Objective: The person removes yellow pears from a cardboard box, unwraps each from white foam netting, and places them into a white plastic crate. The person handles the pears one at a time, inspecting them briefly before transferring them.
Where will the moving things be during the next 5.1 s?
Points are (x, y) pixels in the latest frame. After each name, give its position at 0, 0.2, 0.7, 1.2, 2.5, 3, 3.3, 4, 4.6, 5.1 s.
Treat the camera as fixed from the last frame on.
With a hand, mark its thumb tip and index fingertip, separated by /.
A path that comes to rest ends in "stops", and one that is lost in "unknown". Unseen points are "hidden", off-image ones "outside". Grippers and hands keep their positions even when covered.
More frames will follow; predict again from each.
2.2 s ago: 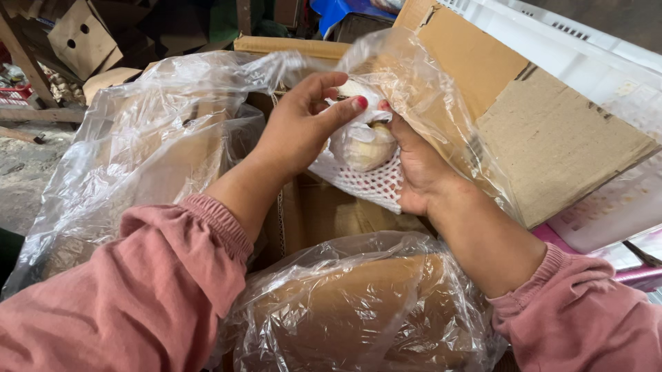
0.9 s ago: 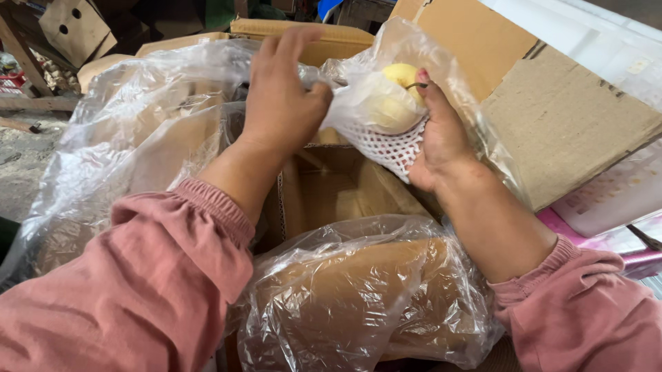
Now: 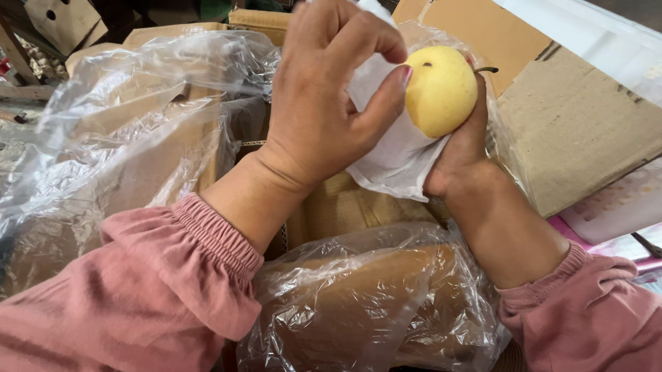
yellow pear with white tissue and foam net wrapping: (437, 93) (442, 95) (434, 99) (412, 86) (367, 129) (387, 127) (406, 94) (420, 94) (430, 95) (407, 98)
left hand: (398, 74)/(383, 62) (404, 83)/(397, 51) (372, 99)/(419, 60) (285, 32)/(281, 57) (319, 90)/(314, 104) (404, 32)/(406, 16) (325, 86)/(353, 96) (359, 79)/(390, 97) (446, 156)/(450, 126) (374, 117)/(362, 120)
right hand: (480, 58)/(398, 61) (472, 61)/(381, 64) (448, 67)/(376, 70) (467, 59)/(389, 66) (398, 108)/(366, 109) (411, 93)/(366, 97) (483, 67)/(410, 60) (485, 76)/(421, 66) (452, 90)/(424, 78) (434, 96)/(434, 81)

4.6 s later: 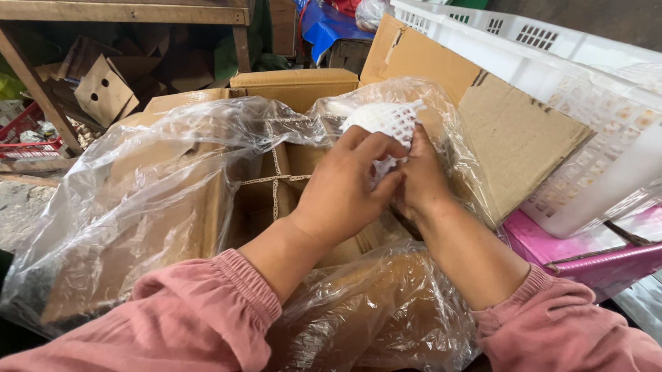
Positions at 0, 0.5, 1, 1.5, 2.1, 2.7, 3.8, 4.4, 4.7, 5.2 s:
yellow pear with white tissue and foam net wrapping: (383, 132) (366, 136) (353, 162) (355, 171) (598, 249) outside outside outside outside (645, 367)
left hand: (393, 178)/(391, 155) (340, 154)/(332, 157) (308, 130)/(320, 147) (326, 129)/(356, 151) (585, 208)/(569, 197) outside outside outside outside/(650, 257) outside
right hand: (405, 125)/(384, 118) (389, 132)/(390, 119) (378, 162)/(372, 145) (378, 166)/(378, 142) outside/(594, 227) outside outside outside outside (652, 354)/outside

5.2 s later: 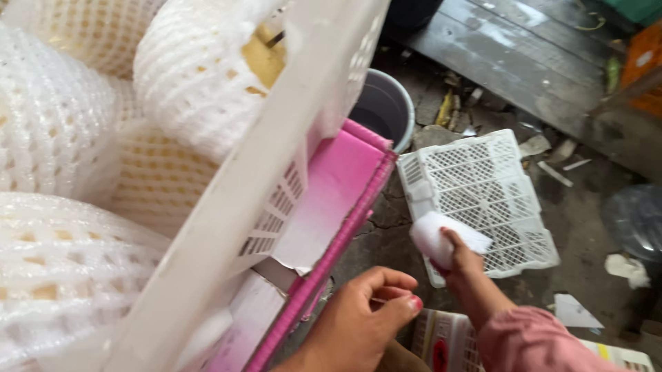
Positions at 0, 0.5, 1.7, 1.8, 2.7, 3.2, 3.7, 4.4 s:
yellow pear with white tissue and foam net wrapping: (445, 238) (488, 245) (444, 269) (434, 282) (281, 199) outside outside outside
left hand: (412, 309)/(412, 292) (405, 294)/(409, 295) outside outside unknown
right hand: (446, 230)/(453, 234) (484, 231)/(490, 242) (474, 264)/(435, 259) (472, 275)/(429, 266) (395, 208)/(282, 166) unknown

